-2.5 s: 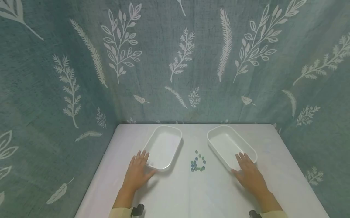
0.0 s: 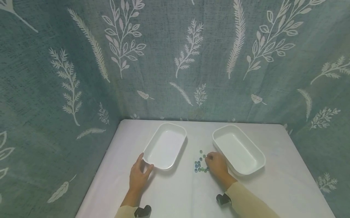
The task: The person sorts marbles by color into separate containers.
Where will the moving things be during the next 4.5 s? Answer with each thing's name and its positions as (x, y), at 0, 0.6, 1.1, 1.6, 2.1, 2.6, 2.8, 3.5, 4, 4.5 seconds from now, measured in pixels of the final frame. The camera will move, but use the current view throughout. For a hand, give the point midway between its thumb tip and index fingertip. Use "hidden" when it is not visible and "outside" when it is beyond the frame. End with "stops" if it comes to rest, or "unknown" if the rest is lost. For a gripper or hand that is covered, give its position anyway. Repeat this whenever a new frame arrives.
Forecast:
green glass marble: (207, 158) (206, 155) (200, 151) (192, 149) (187, 148) (183, 146) (181, 145) (182, 146) (175, 152) (175, 152)
right hand: (203, 156) (201, 153) (194, 149) (186, 146) (181, 144) (178, 142) (177, 141) (176, 141) (177, 142) (187, 146)

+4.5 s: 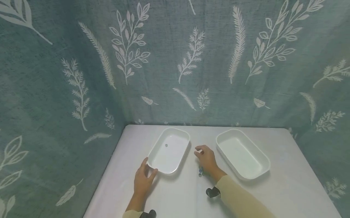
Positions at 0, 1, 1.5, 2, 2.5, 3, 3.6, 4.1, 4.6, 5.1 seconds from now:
green glass marble: (208, 160) (208, 160) (208, 160) (207, 160) (206, 158) (201, 155) (192, 154) (190, 149) (185, 147) (162, 153)
right hand: (190, 150) (203, 157) (203, 158) (202, 158) (201, 157) (196, 153) (187, 151) (184, 147) (181, 146) (180, 146)

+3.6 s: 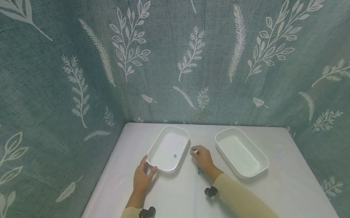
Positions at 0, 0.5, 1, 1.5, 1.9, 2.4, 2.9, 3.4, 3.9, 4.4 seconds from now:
green glass marble: (192, 151) (190, 147) (186, 144) (166, 154) stops
right hand: (187, 149) (183, 146) (180, 144) (180, 144) (186, 145) (199, 145) (200, 150) stops

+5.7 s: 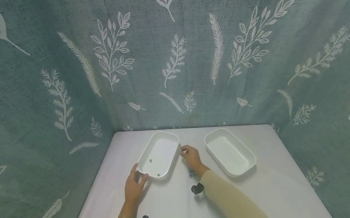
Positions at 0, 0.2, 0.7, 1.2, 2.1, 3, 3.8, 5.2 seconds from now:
green glass marble: (182, 151) (180, 152) (174, 150) (174, 150) (166, 147) stops
right hand: (176, 150) (175, 150) (170, 149) (169, 150) (173, 151) (190, 156) (195, 171) (193, 171)

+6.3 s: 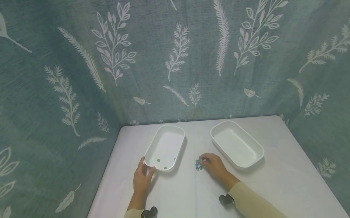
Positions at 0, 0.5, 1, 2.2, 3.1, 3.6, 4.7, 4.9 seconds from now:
green glass marble: (201, 159) (192, 156) (187, 154) (180, 154) (176, 152) (175, 152) (169, 161) (167, 163)
right hand: (195, 159) (187, 155) (182, 154) (175, 152) (173, 149) (173, 150) (182, 147) (188, 144)

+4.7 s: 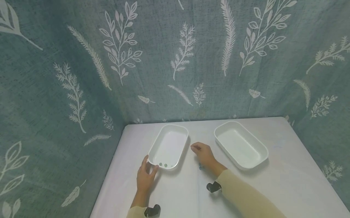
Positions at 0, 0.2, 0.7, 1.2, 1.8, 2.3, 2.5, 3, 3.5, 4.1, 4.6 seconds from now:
green glass marble: hidden hidden hidden (206, 162) (205, 162) (203, 161) (202, 160) (193, 159) (185, 160) (176, 161) (175, 151)
right hand: (186, 146) (192, 144) (199, 155) (200, 160) (200, 162) (198, 160) (196, 158) (188, 158) (178, 159) (171, 159) (171, 160)

